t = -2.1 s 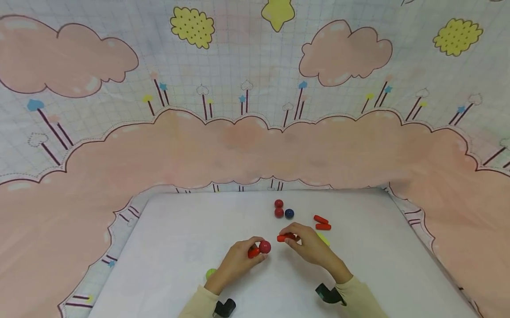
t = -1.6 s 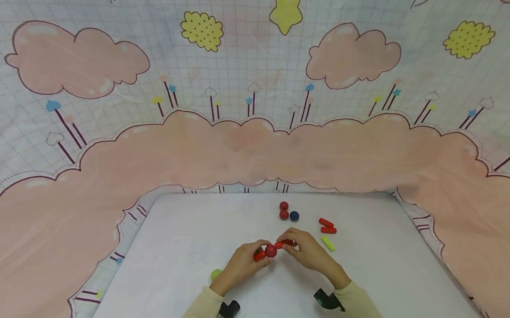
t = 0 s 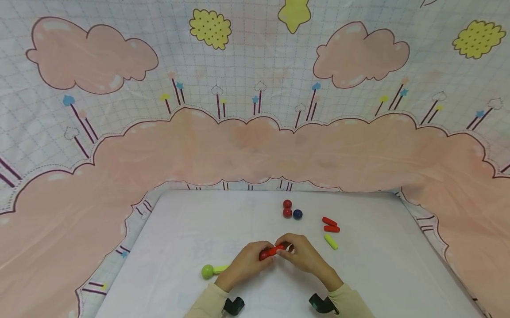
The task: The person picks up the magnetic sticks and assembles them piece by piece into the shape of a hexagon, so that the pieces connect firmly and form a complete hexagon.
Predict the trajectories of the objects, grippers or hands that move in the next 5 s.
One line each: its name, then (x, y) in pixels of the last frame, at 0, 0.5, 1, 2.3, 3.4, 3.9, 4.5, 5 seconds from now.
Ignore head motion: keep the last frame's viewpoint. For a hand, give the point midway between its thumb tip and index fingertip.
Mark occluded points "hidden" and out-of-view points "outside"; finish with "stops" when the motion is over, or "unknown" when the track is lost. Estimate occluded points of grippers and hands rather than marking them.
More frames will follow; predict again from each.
blue magnetic ball: (297, 214) (297, 214) (297, 214) (297, 217) (298, 219) (295, 226) (290, 234) (287, 239)
right hand: (271, 249) (282, 232) (294, 217) (292, 216) (293, 219) (291, 226) (285, 234) (281, 238)

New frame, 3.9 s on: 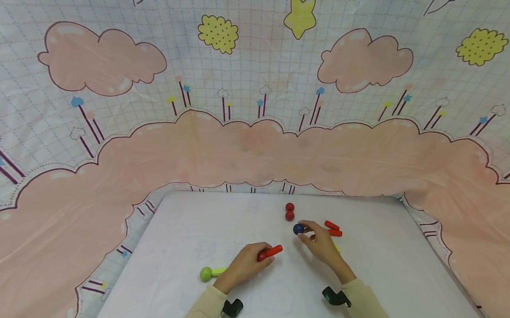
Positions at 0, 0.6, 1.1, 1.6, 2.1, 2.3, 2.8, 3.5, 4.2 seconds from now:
magnetic stick and ball chain: (262, 255) (262, 256) (262, 256) (261, 256) (227, 270) (225, 273) stops
red magnetic stick: (274, 251) (274, 252) (274, 251) (273, 252) (270, 257) (270, 258) stops
blue magnetic ball: (298, 229) (293, 236) (289, 241) (286, 245) (282, 251) (280, 254) stops
right hand: (293, 229) (288, 237) (283, 241) (280, 244) (277, 249) (278, 252) (292, 242) (313, 230) (326, 230)

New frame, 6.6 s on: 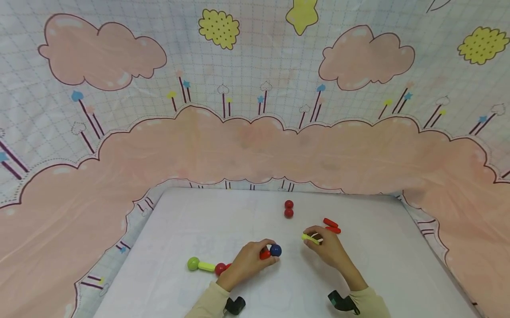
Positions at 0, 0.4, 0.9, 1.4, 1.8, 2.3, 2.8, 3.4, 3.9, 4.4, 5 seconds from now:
yellow-green magnetic stick: (310, 239) (301, 243) (292, 248) (290, 249) (287, 252) (285, 251) (284, 247) stops
right hand: (299, 238) (289, 243) (281, 248) (279, 250) (276, 253) (282, 238) (291, 219) (287, 210) (284, 213) (284, 215) (288, 220)

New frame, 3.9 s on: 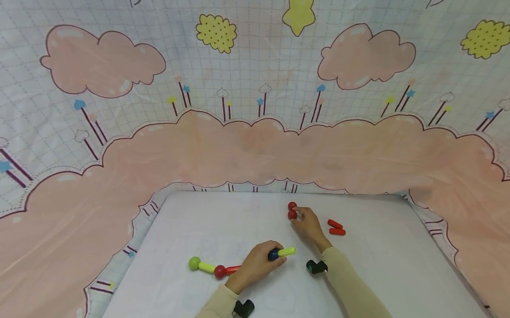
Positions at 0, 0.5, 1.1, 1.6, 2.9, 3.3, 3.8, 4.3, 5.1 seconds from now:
red magnetic ball: (292, 215) (294, 219) (298, 224) (303, 227) (303, 244) (300, 248) (296, 251) stops
right hand: (287, 215) (288, 218) (292, 223) (297, 227) (296, 244) (293, 247) (291, 251) (296, 247) (325, 232)

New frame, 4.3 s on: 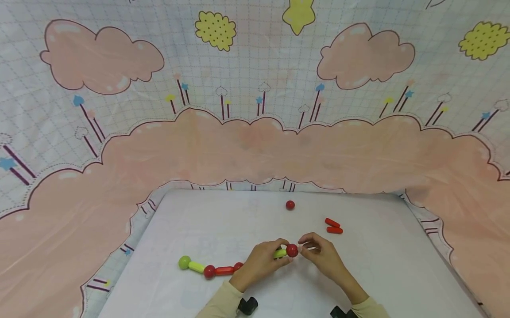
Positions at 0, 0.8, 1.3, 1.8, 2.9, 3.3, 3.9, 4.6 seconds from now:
magnetic stick and ball chain: (225, 270) (224, 271) (223, 271) (223, 271) (223, 270) (222, 269) (225, 268) (239, 267)
red magnetic stick: (335, 230) (335, 230) (335, 230) (334, 230) (321, 231) (313, 236) (303, 239) (304, 240)
left hand: (286, 252) (285, 253) (285, 253) (284, 252) (283, 250) (283, 247) (283, 246) (262, 236)
right hand: (293, 245) (323, 231) (328, 228) (328, 227) (315, 231) (306, 236) (297, 241) (298, 241)

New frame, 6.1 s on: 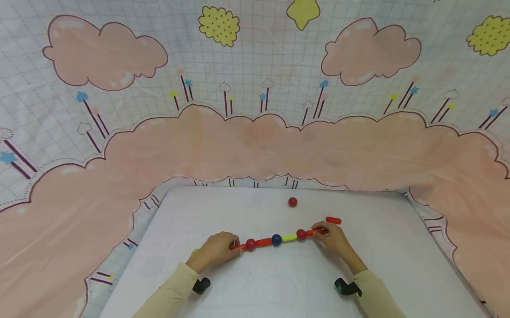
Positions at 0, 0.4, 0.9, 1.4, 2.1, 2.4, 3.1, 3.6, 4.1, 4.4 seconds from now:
magnetic stick and ball chain: (250, 245) (250, 244) (249, 241) (247, 239) (246, 232) (244, 228) (244, 227) (242, 226) (241, 226) (237, 228)
red magnetic stick: (264, 242) (264, 242) (263, 239) (262, 237) (258, 232) (256, 229) (256, 228) (254, 228) stops
blue magnetic ball: (277, 239) (277, 240) (276, 237) (274, 235) (271, 232) (268, 230) (268, 229) (266, 229) stops
yellow-green magnetic stick: (289, 238) (289, 237) (288, 236) (286, 234) (284, 232) (281, 231) (281, 231) (279, 230) stops
red magnetic ball: (301, 235) (301, 235) (300, 234) (298, 233) (296, 232) (294, 232) (293, 232) (291, 231) (290, 230) (287, 229)
red magnetic stick: (313, 232) (314, 233) (312, 232) (311, 231) (309, 232) (307, 232) (305, 232) (303, 231) (302, 230) (299, 229)
left hand: (234, 251) (224, 255) (219, 251) (216, 249) (222, 248) (224, 248) (227, 243) (218, 248) (223, 258) (227, 262)
right hand: (308, 231) (308, 234) (307, 233) (305, 232) (303, 232) (301, 232) (299, 232) (297, 231) (295, 230) (293, 228)

